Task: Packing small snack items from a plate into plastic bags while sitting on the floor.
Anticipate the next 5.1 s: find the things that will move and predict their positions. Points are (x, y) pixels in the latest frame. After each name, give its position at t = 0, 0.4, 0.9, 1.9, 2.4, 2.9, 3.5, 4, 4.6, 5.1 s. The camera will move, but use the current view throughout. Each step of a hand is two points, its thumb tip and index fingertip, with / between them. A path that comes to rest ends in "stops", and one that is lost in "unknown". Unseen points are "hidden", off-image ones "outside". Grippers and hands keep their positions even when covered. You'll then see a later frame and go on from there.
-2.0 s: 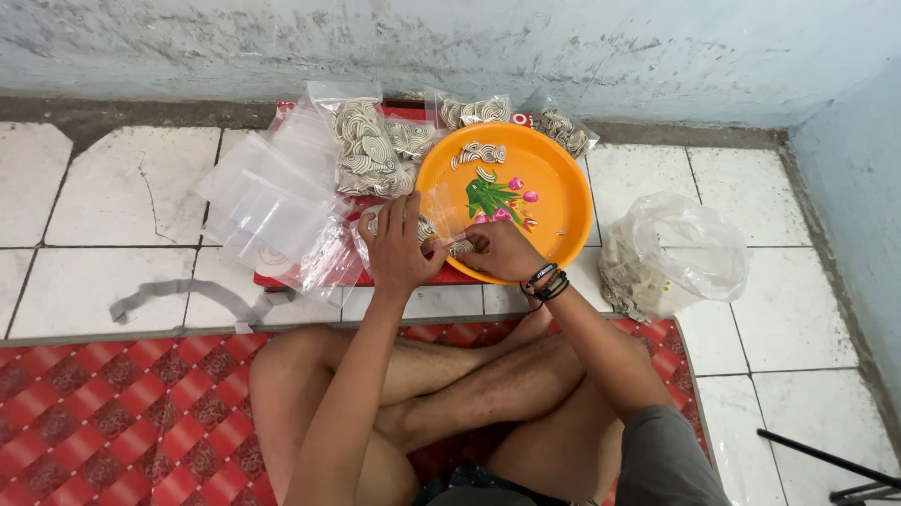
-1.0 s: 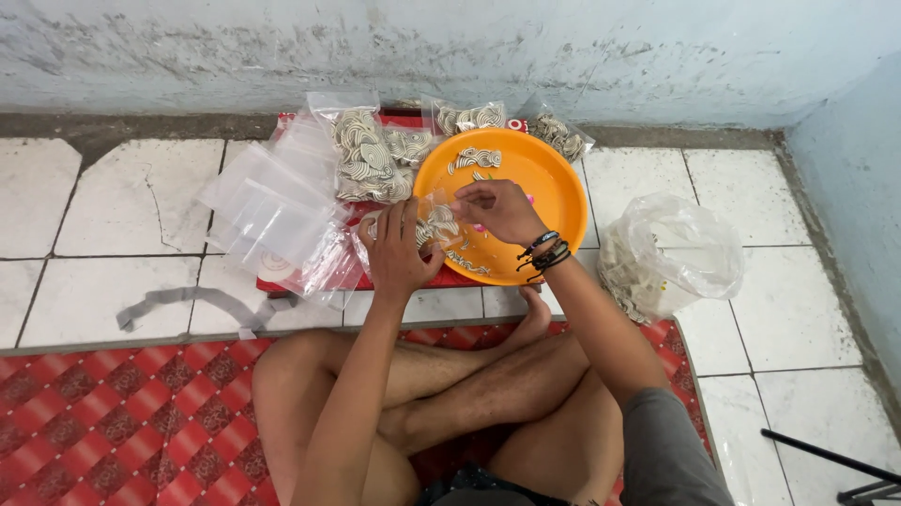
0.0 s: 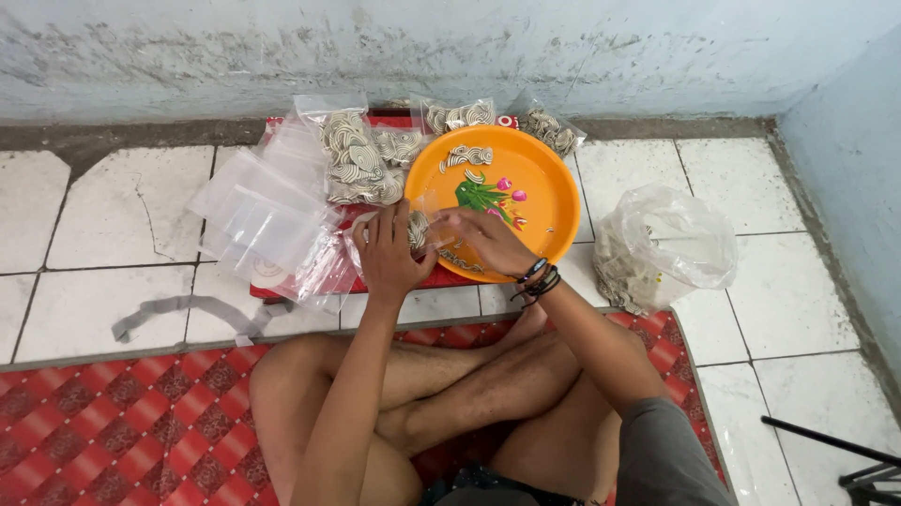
clear zip bag partly filled with spiral snacks: (408, 231) (410, 229) (407, 227) (409, 229) (410, 229) (422, 229) (448, 218) (444, 218) (445, 235) (438, 244)
small stack of spiral snacks: (480, 155) (480, 155) (473, 171) (439, 222) (426, 227) hidden hidden hidden hidden hidden
left hand: (430, 243)/(408, 201) (430, 241)/(410, 199) (429, 244)/(410, 198) (428, 246)/(408, 198) (430, 243)/(409, 197) (444, 233)/(429, 199) (470, 250)/(446, 178) (421, 226)/(406, 205) (423, 242)/(410, 221) (436, 252)/(421, 224)
right hand: (453, 212)/(433, 215) (506, 199)/(506, 180) (477, 184)/(473, 177) (451, 217)/(448, 207) (461, 221)/(440, 211) (455, 243)/(443, 242) (484, 226)/(462, 231) (491, 222)/(500, 199) (492, 232)/(505, 208) (479, 254)/(480, 226)

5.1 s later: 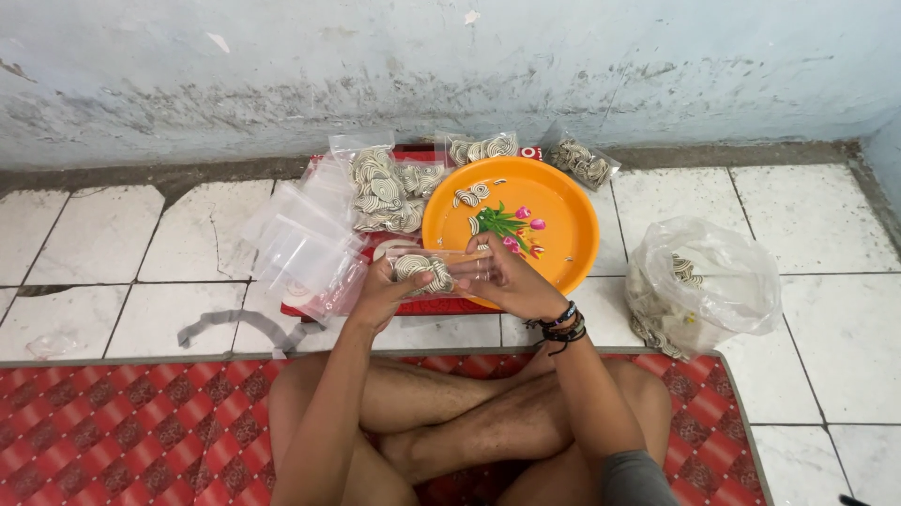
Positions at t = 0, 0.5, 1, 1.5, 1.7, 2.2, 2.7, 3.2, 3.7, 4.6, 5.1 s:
clear zip bag partly filled with spiral snacks: (432, 271) (428, 261) (436, 258) (426, 252) stops
round striped spiral snack: (474, 225) (474, 225) (474, 225) (474, 225) (474, 225) (460, 211) (388, 239) stops
left hand: (433, 278)/(424, 251) (419, 264)/(394, 228) (469, 280)/(428, 222) (435, 265)/(421, 228) (434, 266)/(419, 230) (440, 269)/(414, 228) (438, 265)/(407, 226) (438, 266)/(407, 229) (439, 266)/(408, 229) stops
right hand: (465, 283)/(470, 255) (483, 260)/(482, 224) (485, 254)/(490, 203) (482, 267)/(474, 253) (478, 266)/(476, 256) (476, 227)/(473, 207) (487, 232)/(486, 219) (473, 215)/(481, 182) (474, 221)/(475, 218) (487, 217)/(473, 194) (486, 240)/(474, 223)

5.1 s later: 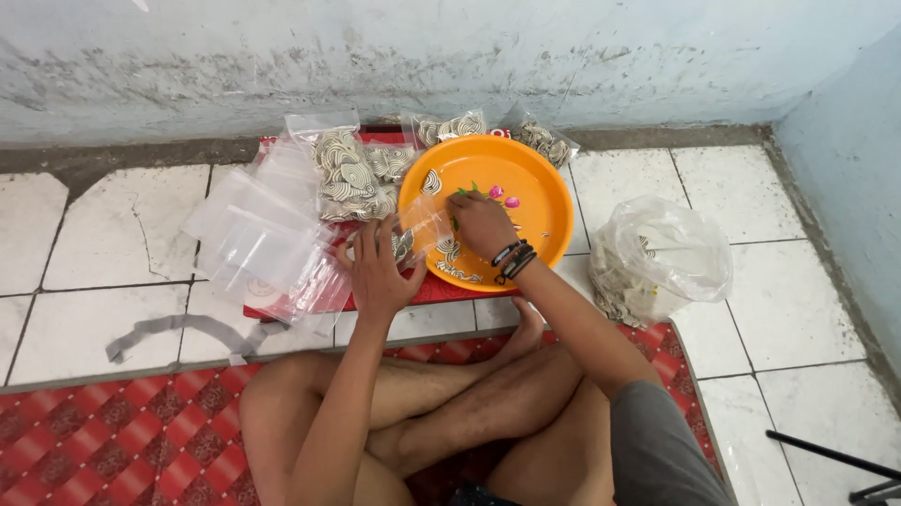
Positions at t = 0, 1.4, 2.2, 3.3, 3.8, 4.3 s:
round striped spiral snack: (449, 247) hidden (531, 228) (431, 248) (419, 214) (416, 209)
right hand: (462, 223)/(449, 205) (459, 261)/(453, 260) (470, 265)/(464, 260) (469, 257)/(468, 242) (453, 231)/(459, 212) (464, 224)/(452, 210)

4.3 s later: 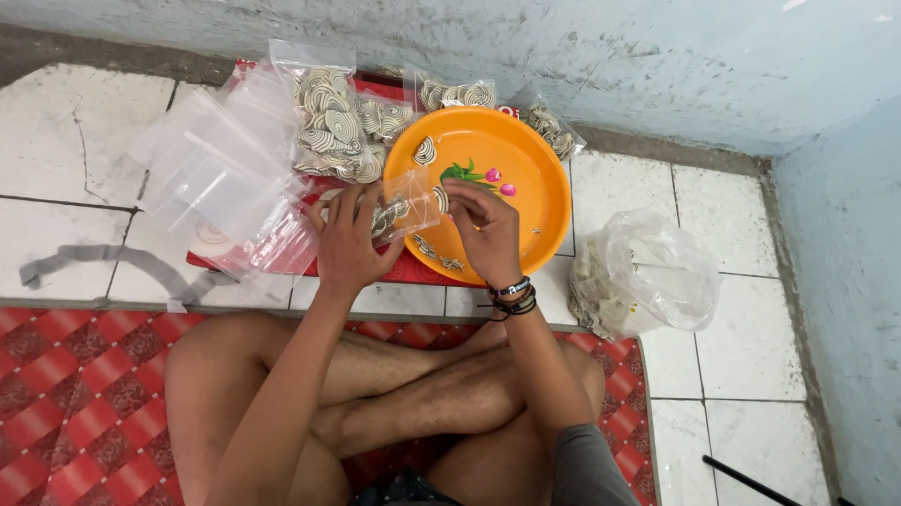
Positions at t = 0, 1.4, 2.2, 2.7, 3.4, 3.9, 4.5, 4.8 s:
pinch of broken snack bits: (424, 246) (430, 242) (451, 226) (454, 198) (435, 196) hidden hidden hidden
right hand: (452, 203)/(443, 185) (430, 248)/(428, 243) (453, 239)/(452, 226) (453, 203)/(453, 197) (438, 200)/(441, 194) (461, 221)/(452, 202) (481, 248)/(451, 229) (465, 217)/(433, 188)

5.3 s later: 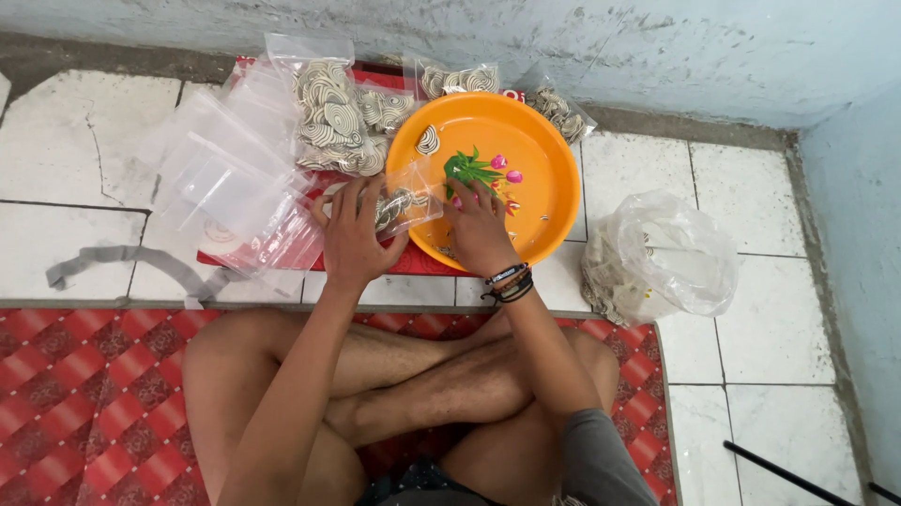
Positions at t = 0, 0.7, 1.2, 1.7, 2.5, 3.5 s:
wedge-shaped striped spiral snack: (428, 141) (428, 141) (428, 141) (428, 141) (428, 141) (448, 163)
pinch of snack crumbs: (449, 250) (444, 246) (443, 234) (454, 191) hidden hidden
right hand: (457, 226)/(437, 210) (448, 248)/(440, 234) (442, 241)/(440, 236) (457, 194)/(455, 187) (450, 169)/(449, 144) (453, 174)/(451, 152)

